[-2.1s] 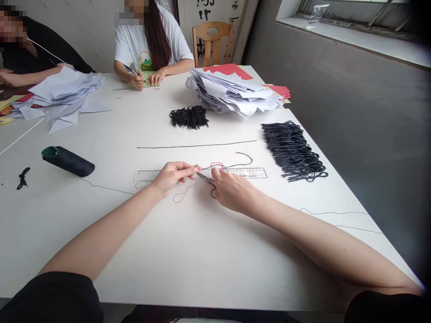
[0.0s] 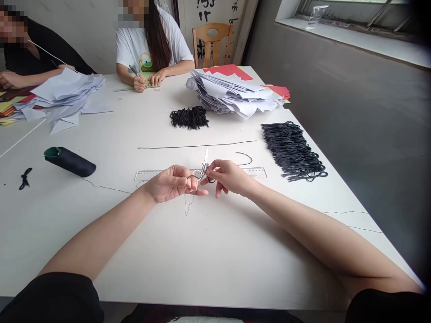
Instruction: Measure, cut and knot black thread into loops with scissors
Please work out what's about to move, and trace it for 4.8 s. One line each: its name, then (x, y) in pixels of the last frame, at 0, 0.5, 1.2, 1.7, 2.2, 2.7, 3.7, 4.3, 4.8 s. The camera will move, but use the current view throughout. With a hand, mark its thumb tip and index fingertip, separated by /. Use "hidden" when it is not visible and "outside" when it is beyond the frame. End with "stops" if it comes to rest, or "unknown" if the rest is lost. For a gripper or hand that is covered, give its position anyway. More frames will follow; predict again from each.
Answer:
small metal scissors: (204, 168) (204, 170) (203, 172) (203, 181) (224, 198) (211, 190) (213, 186) (212, 187) (212, 190)
length of black cord: (199, 181) (199, 181) (198, 182) (200, 176) (211, 183) (203, 177) (206, 181) stops
thin black thread: (188, 203) (191, 203) (186, 203) (176, 178) (156, 181) (145, 190) (119, 189) stops
left hand: (189, 180)/(183, 187) (190, 190)/(182, 194) (184, 189)/(177, 193) (173, 154)/(172, 157) (176, 159)/(172, 161) (175, 162)/(173, 167) (197, 172)/(194, 177) (199, 172)/(195, 178) (201, 175)/(197, 182)
right hand: (205, 172)/(210, 175) (205, 171)/(209, 175) (204, 174)/(208, 176) (203, 186)/(211, 189) (238, 202)/(231, 194) (211, 205)/(219, 199) (215, 201)/(231, 188) (211, 202)/(228, 191) (209, 204)/(228, 192)

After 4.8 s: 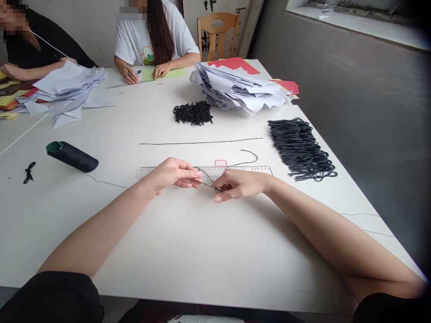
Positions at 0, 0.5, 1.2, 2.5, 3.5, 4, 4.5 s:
small metal scissors: (217, 188) (217, 189) (211, 213) (199, 227) stops
length of black cord: (211, 179) (211, 180) (220, 180) (197, 162) (216, 213) (212, 207) (188, 151)
thin black thread: (121, 187) (121, 187) (147, 170) stops
left hand: (205, 173)/(200, 179) (205, 174)/(200, 180) (204, 174)/(201, 180) (148, 145)/(150, 151) (159, 192)/(166, 189) (138, 207)/(147, 205) (114, 144)/(112, 147)
right hand: (213, 203)/(232, 190) (213, 205)/(233, 190) (224, 222)/(220, 214) (211, 177)/(210, 187) (287, 199)/(276, 205) (291, 194)/(280, 199) (276, 158)/(270, 162)

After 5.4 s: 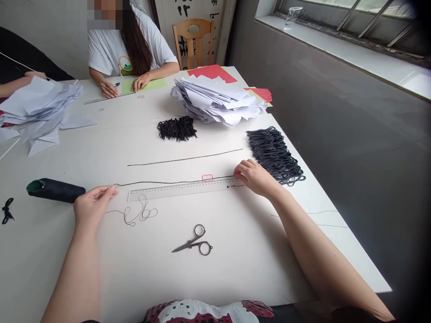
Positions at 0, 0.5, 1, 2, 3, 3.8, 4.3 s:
length of black cord: (176, 183) (183, 182) (184, 182) (186, 183) stops
right hand: (236, 174)/(236, 176) (249, 173)/(248, 177) (243, 186)/(246, 178) (254, 176)/(251, 177) (249, 186)/(249, 179) stops

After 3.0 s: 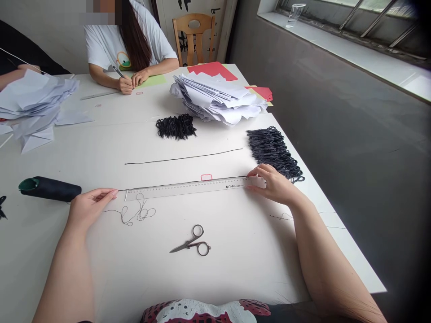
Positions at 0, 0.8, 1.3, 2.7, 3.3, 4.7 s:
length of black cord: (183, 183) (186, 184) (185, 184) (189, 184) (194, 184) hidden
left hand: (117, 193)/(115, 193) (116, 194)/(113, 195) (113, 194)/(110, 195) (106, 191)/(107, 191) (108, 191)/(109, 191) (147, 199)/(136, 191)
right hand: (248, 186)/(249, 179) (246, 187)/(249, 181) (245, 187)/(248, 180) (132, 202)/(129, 190) (152, 201)/(148, 190) unknown

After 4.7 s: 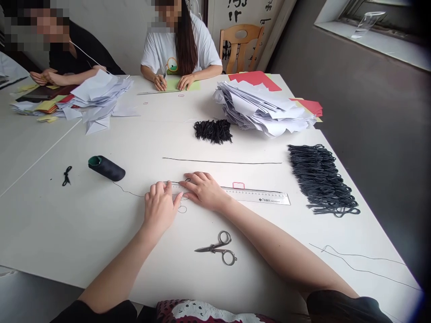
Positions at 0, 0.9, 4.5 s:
left hand: (180, 193)/(171, 183) (165, 178)/(157, 170) unknown

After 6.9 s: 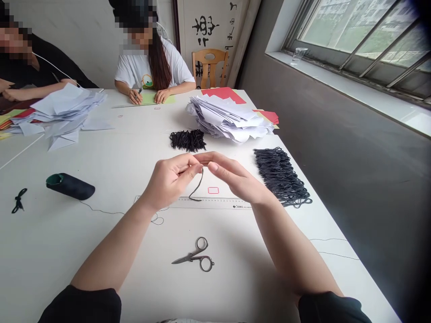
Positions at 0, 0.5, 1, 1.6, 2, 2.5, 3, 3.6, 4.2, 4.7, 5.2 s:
length of black cord: (202, 170) (223, 153) (248, 141) (229, 142) (227, 169) (226, 172) (227, 170) (228, 177) (229, 181) (207, 183) (205, 177)
length of black cord: (202, 170) (223, 153) (248, 140) (229, 142) (227, 169) (226, 172) (227, 170) (228, 177) (229, 181) (207, 183) (205, 177)
left hand: (201, 166)/(197, 176) (202, 166)/(195, 179) (184, 185)/(195, 180) (218, 176)/(234, 190) (221, 182)/(225, 193) (220, 183)/(221, 192) (220, 183)/(222, 192) (220, 182)/(216, 189) (220, 186)/(217, 192) (210, 184)/(208, 188) (207, 180)/(208, 179)
right hand: (206, 166)/(196, 164) (234, 145)/(234, 161) (257, 132)/(251, 153) (232, 134)/(231, 147) (239, 133)/(237, 144) (239, 132)/(238, 145) (241, 137)/(243, 146) (245, 142)/(252, 154) (238, 150)/(244, 159) (211, 180)/(210, 183) (210, 178)/(207, 181)

